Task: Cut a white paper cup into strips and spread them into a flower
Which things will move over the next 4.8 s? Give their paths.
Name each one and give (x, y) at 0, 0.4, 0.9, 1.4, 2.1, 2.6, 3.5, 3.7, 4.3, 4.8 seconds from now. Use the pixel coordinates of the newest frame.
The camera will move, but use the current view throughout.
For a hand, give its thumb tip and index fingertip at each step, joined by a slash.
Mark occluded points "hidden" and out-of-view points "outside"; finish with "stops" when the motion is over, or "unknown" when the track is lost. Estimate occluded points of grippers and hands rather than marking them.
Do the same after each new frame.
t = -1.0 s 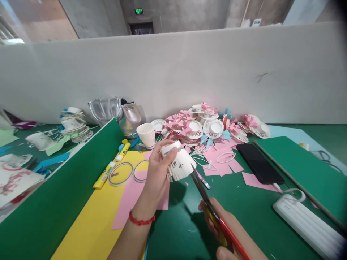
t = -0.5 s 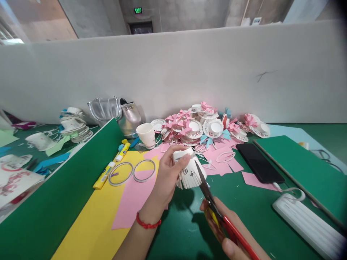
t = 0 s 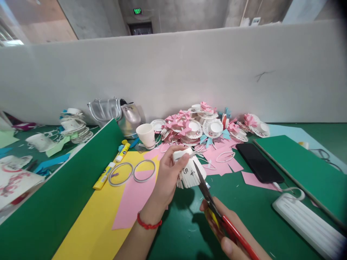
fringed white paper cup: (189, 169) (189, 169) (189, 169) (190, 169) (192, 171) (195, 173) (195, 173) (195, 173) (195, 173) (177, 164)
red and yellow scissors: (217, 214) (217, 214) (218, 214) (219, 213) (219, 214) (220, 213) (221, 213) (221, 213) (220, 213) (214, 221)
left hand: (190, 154)/(185, 151) (190, 154)/(185, 151) (190, 154)/(186, 152) (190, 154)/(186, 152) (193, 156)/(188, 153) (195, 157)/(192, 156) (197, 158)/(193, 156) (196, 159)/(193, 157) (199, 162)/(191, 155) (176, 148)/(171, 145)
right hand: (222, 243)/(202, 207) (222, 242)/(202, 208) (222, 240)/(203, 211) (219, 240)/(204, 210) (218, 238)/(203, 212) (218, 240)/(205, 205) (212, 219)/(211, 228) (211, 218)/(211, 228) (210, 226)/(203, 216) (222, 258)/(196, 210)

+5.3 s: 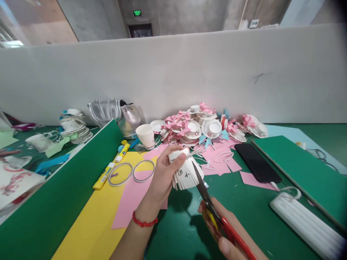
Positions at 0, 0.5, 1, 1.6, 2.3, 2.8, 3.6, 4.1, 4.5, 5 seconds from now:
fringed white paper cup: (185, 170) (186, 170) (187, 170) (188, 171) (191, 172) (192, 173) (192, 173) (191, 172) (181, 166) (183, 168)
left hand: (187, 153)/(183, 149) (188, 154)/(183, 150) (189, 155)/(185, 152) (190, 157)/(186, 154) (194, 159)/(190, 156) (195, 161)/(191, 156) (197, 162)/(193, 157) (195, 161)/(188, 153) (182, 152)/(177, 148) (186, 155)/(180, 149)
right hand: (221, 245)/(198, 215) (221, 239)/(199, 214) (215, 234)/(202, 219) (225, 246)/(201, 216) (219, 241)/(202, 218) (224, 243)/(203, 217) (220, 233)/(204, 217) (220, 242)/(201, 213) (225, 256)/(198, 220) (228, 249)/(196, 216)

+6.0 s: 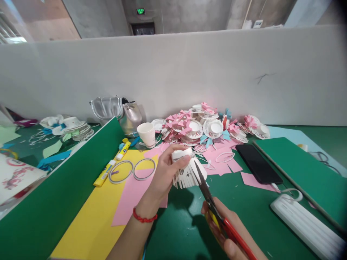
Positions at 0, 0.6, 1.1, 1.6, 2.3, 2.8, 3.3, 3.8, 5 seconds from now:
left hand: (191, 156)/(186, 152) (191, 156)/(186, 152) (190, 156)/(187, 152) (192, 157)/(189, 152) (192, 157)/(189, 153) (193, 157)/(190, 153) (197, 161)/(194, 157) (197, 161)/(194, 157) (188, 154)/(182, 148)
right hand: (226, 239)/(202, 220) (225, 251)/(204, 219) (224, 247)/(204, 225) (225, 245)/(203, 220) (222, 238)/(205, 224) (222, 234)/(208, 227) (227, 244)/(208, 224) (225, 233)/(206, 225) (222, 250)/(198, 214)

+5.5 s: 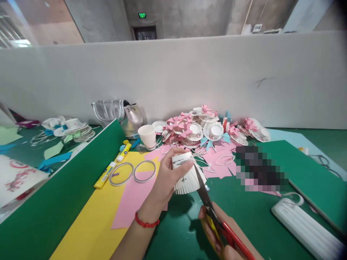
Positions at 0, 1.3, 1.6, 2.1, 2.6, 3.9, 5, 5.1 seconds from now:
fringed white paper cup: (188, 173) (188, 173) (188, 172) (189, 173) (191, 174) (191, 175) (185, 168) (181, 166)
left hand: (194, 162)/(186, 154) (188, 154)/(187, 155) (189, 155)/(187, 155) (190, 155)/(188, 156) (191, 156)/(191, 158) (192, 158)/(191, 160) (186, 154)/(183, 151) (182, 152)/(178, 150)
right hand: (231, 251)/(194, 219) (227, 240)/(201, 223) (225, 246)/(205, 228) (225, 250)/(205, 228) (226, 250)/(204, 227) (225, 245)/(207, 232) unknown

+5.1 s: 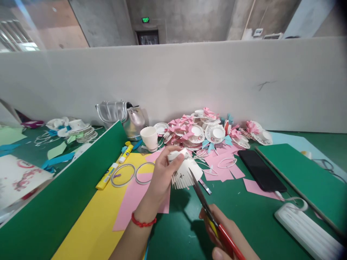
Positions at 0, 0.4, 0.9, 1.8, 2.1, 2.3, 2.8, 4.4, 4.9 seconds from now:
fringed white paper cup: (184, 168) (188, 172) (191, 173) (192, 174) (193, 174) (193, 173) (194, 175) (197, 178) (197, 179)
red and yellow scissors: (212, 219) (214, 219) (216, 219) stops
left hand: (185, 154)/(181, 152) (190, 159)/(187, 154) (194, 161)/(188, 154) (192, 159)/(191, 157) (193, 159)/(191, 157) (193, 158)/(190, 157) (194, 159)/(192, 159) (197, 163)/(195, 163) (198, 164)/(195, 164)
right hand: (214, 256)/(199, 217) (215, 255)/(199, 225) (227, 251)/(198, 218) (230, 253)/(203, 222) (225, 248)/(206, 227) (226, 259)/(202, 224) (228, 247)/(207, 228) (225, 243)/(210, 234) unknown

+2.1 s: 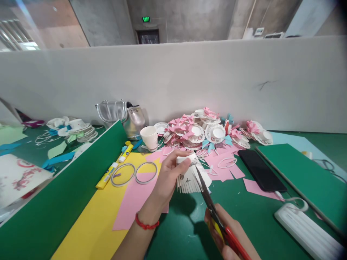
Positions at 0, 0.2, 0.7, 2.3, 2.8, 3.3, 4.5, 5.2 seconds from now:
left hand: (193, 159)/(191, 157) (193, 158)/(190, 157) (193, 159)/(191, 159) (197, 163)/(195, 163) (197, 164)/(195, 164) (200, 166)/(196, 161) (192, 160)/(191, 156) (193, 158)/(191, 159)
right hand: (225, 248)/(205, 227) outside/(201, 224) (228, 248)/(206, 228) (225, 243)/(209, 234) unknown

